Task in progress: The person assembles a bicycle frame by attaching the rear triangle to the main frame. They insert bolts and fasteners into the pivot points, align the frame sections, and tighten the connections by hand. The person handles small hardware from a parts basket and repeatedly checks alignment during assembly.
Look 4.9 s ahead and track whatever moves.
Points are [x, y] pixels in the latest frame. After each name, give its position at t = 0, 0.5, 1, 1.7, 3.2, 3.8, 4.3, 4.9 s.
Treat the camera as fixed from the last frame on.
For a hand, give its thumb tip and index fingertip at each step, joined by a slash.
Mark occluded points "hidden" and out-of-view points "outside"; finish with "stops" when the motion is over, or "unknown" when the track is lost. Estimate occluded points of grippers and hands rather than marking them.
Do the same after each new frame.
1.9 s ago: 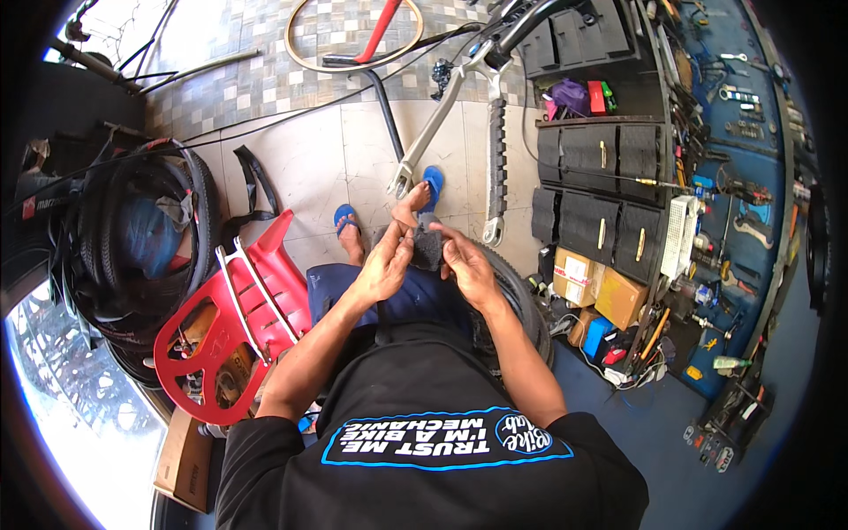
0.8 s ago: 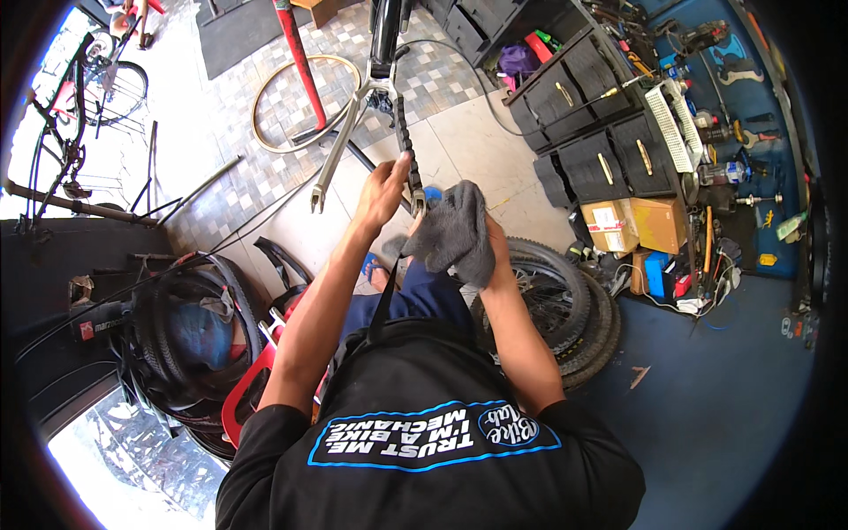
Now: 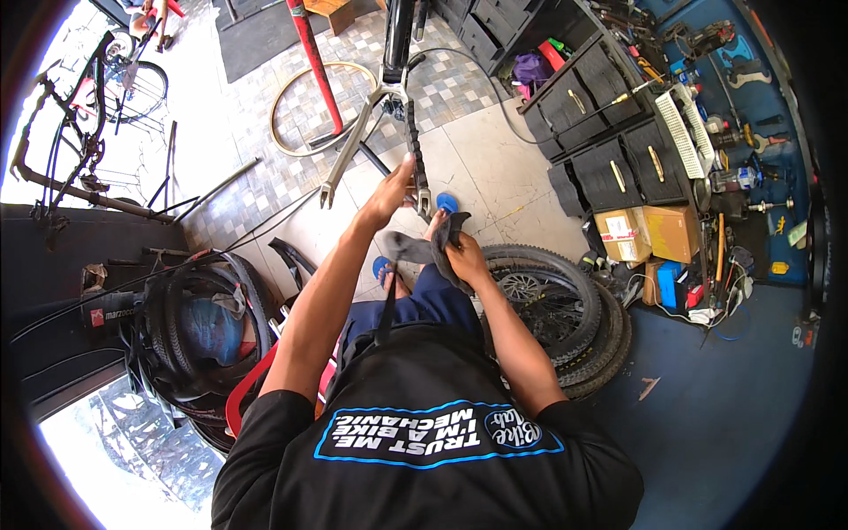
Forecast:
dark gray cleaning rag: [435, 246] [375, 240] [320, 189] [373, 161] [335, 260] [381, 263] [515, 276] [524, 268]
beige forked seatstay piece of the rear triangle: [280, 322] [280, 322] [280, 322] [280, 322] [280, 322] [280, 322] [309, 352] [300, 334]
left hand: [408, 156]/[419, 171] [384, 265]/[390, 252] [336, 185]/[348, 190] [384, 115]/[370, 126] [318, 278]/[310, 282] [339, 272]/[355, 271] [339, 334]/[326, 346] [315, 329]/[316, 337]
right hand: [441, 244]/[439, 238] [366, 235]/[370, 195] [412, 226]/[428, 180] [415, 211]/[435, 188] [421, 254]/[435, 229] [381, 263]/[370, 251] [487, 257]/[507, 255] [507, 240]/[528, 246]

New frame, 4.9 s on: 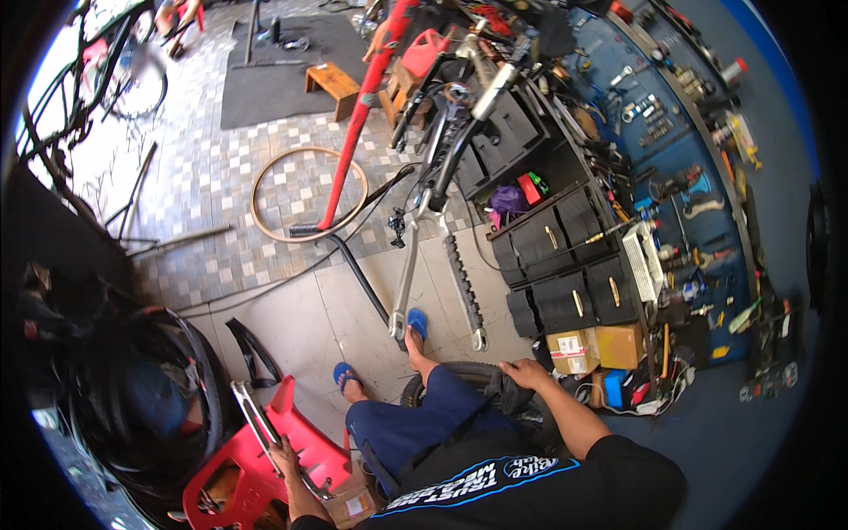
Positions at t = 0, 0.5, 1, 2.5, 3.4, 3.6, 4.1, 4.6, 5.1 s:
dark gray cleaning rag: [510, 387] [518, 377] [542, 336] hidden hidden hidden hidden hidden hidden
beige forked seatstay piece of the rear triangle: [269, 435] [340, 370] [439, 315] [585, 194] [610, 196] [582, 202] [500, 211] [476, 198] [471, 198]
left hand: [283, 430]/[283, 438] [345, 381]/[329, 392] [440, 327]/[419, 335] [561, 231]/[551, 229] [580, 222]/[578, 205] [547, 232]/[519, 225] [456, 238]/[438, 266] [433, 227]/[410, 252] [425, 230]/[403, 252]
right hand: [499, 364]/[511, 368] [516, 359]/[529, 353] [544, 336]/[548, 325] [599, 199]/[587, 192] [599, 172]/[600, 188] [570, 166]/[574, 185] [489, 169]/[500, 189] [471, 165]/[482, 182] [469, 166]/[479, 183]

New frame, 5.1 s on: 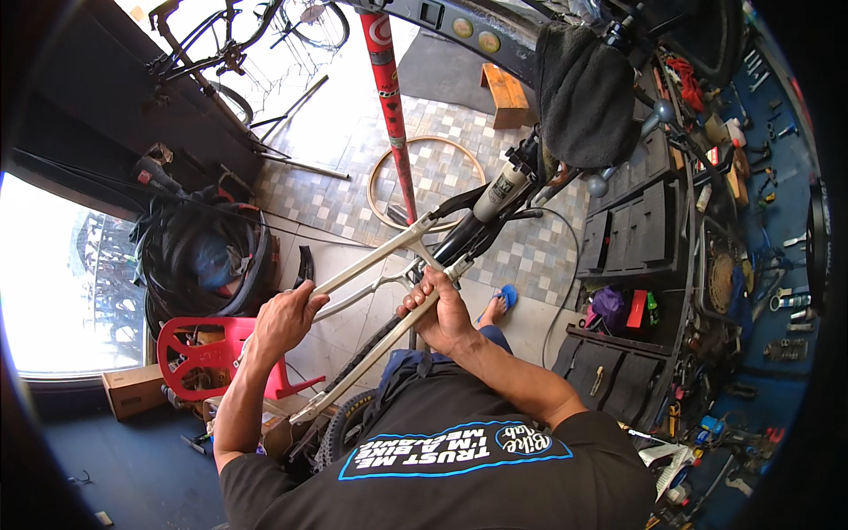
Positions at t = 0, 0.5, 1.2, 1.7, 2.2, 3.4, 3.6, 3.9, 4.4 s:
left hand: [326, 298]/[306, 300] [358, 270]/[343, 267] [425, 231]/[404, 238] [384, 237]/[392, 241] [359, 235]/[347, 234] [421, 227]/[416, 241] [421, 224]/[416, 233] [421, 223]/[415, 229] [422, 218]/[417, 225]
right hand: [431, 266]/[431, 290] [433, 260]/[428, 289] [435, 261]/[432, 284] [440, 254]/[437, 281] [436, 257]/[434, 282] [418, 276]/[423, 294] stops

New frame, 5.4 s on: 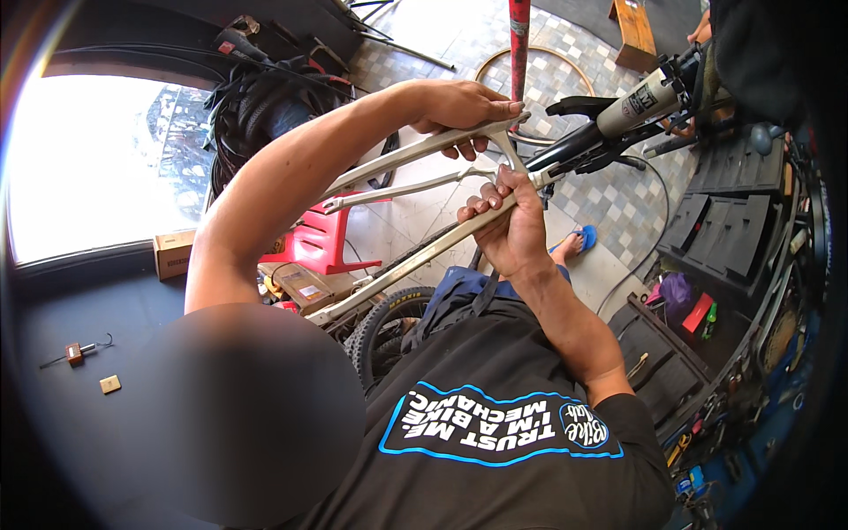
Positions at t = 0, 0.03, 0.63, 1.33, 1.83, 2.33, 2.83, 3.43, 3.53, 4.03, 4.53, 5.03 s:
beige forked seatstay piece of the rear triangle: [415, 207] [415, 207] [422, 196] [423, 207] [443, 193] [434, 187] [438, 179] [442, 177] [442, 174] [449, 175] stops
left hand: [521, 108]/[510, 131] [522, 108]/[511, 130] [540, 108]/[526, 123] [540, 111]/[525, 126] [530, 105]/[522, 118] [529, 101]/[516, 120] [534, 102]/[526, 114] [548, 93]/[526, 119] stops
right hand: [505, 169]/[506, 192] [507, 167]/[508, 191] [523, 162]/[521, 186] [521, 171]/[521, 196] [513, 164]/[513, 188] [509, 161]/[511, 182] [516, 154]/[515, 176] [522, 151]/[519, 174] [521, 152]/[518, 174] [618, 145]/[582, 148] [594, 135]/[575, 143] [595, 138]/[572, 138]

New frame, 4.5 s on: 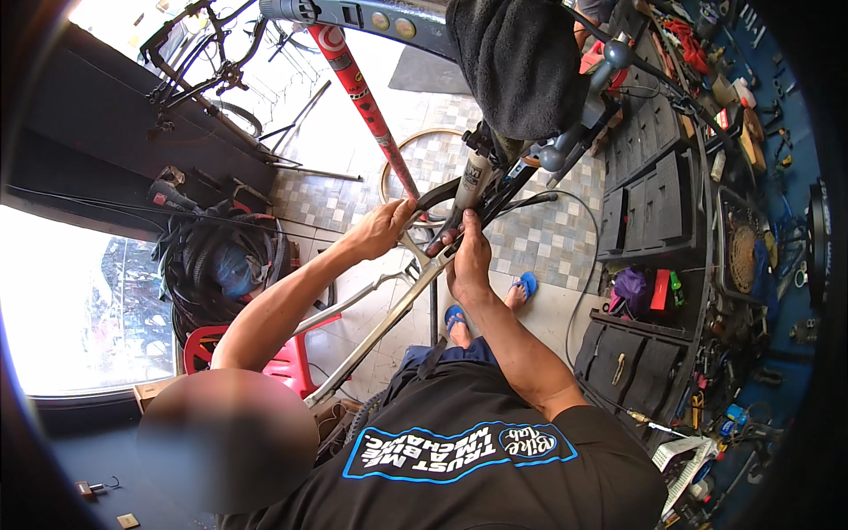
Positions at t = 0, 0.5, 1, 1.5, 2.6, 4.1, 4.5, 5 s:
beige forked seatstay piece of the rear triangle: [359, 294] [360, 293] [361, 293] [367, 297] [374, 301] [340, 277] stops
left hand: [415, 198]/[409, 222] [418, 196]/[411, 223] [419, 197]/[406, 229] [417, 214]/[410, 238] [387, 260]/[368, 258] [373, 273]/[360, 232] [551, 413]/[577, 392] [626, 500]/[621, 484]
right hand: [469, 211]/[455, 226] [469, 214]/[451, 223] [469, 218]/[450, 223] [469, 216]/[451, 221] [517, 207]/[521, 194] [560, 278]/[571, 236] [589, 367]/[612, 346] [636, 455]/[620, 460]

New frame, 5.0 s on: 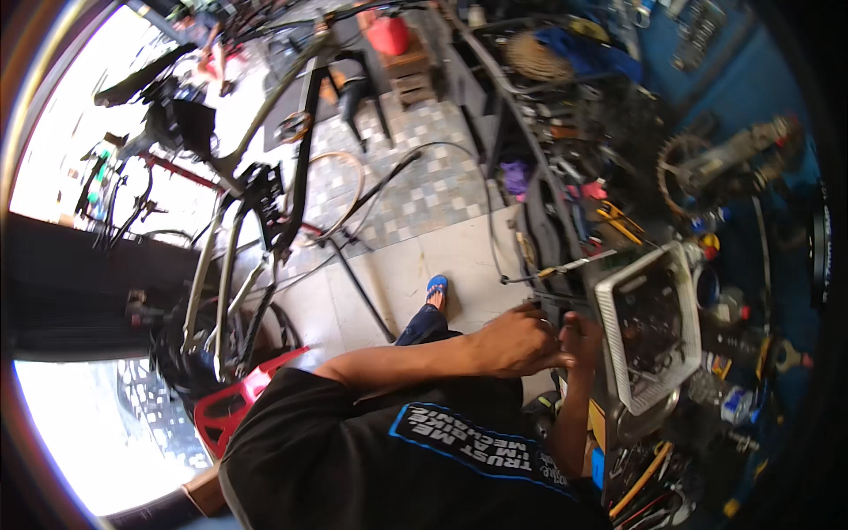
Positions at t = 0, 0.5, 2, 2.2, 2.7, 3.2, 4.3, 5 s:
left hand: [559, 368]/[544, 351] [553, 296]/[549, 301] [618, 368]/[628, 352] [624, 376]/[633, 360] [619, 370]/[627, 352] [615, 361]/[621, 340] [603, 352]/[607, 333] [502, 316]/[496, 299]
right hand: [564, 312]/[557, 329] [568, 309]/[574, 292] [649, 322]/[657, 320] [650, 323]/[657, 322] [643, 335]/[650, 326] [650, 326]/[654, 319] [656, 319]/[659, 311] [669, 307]/[669, 299]

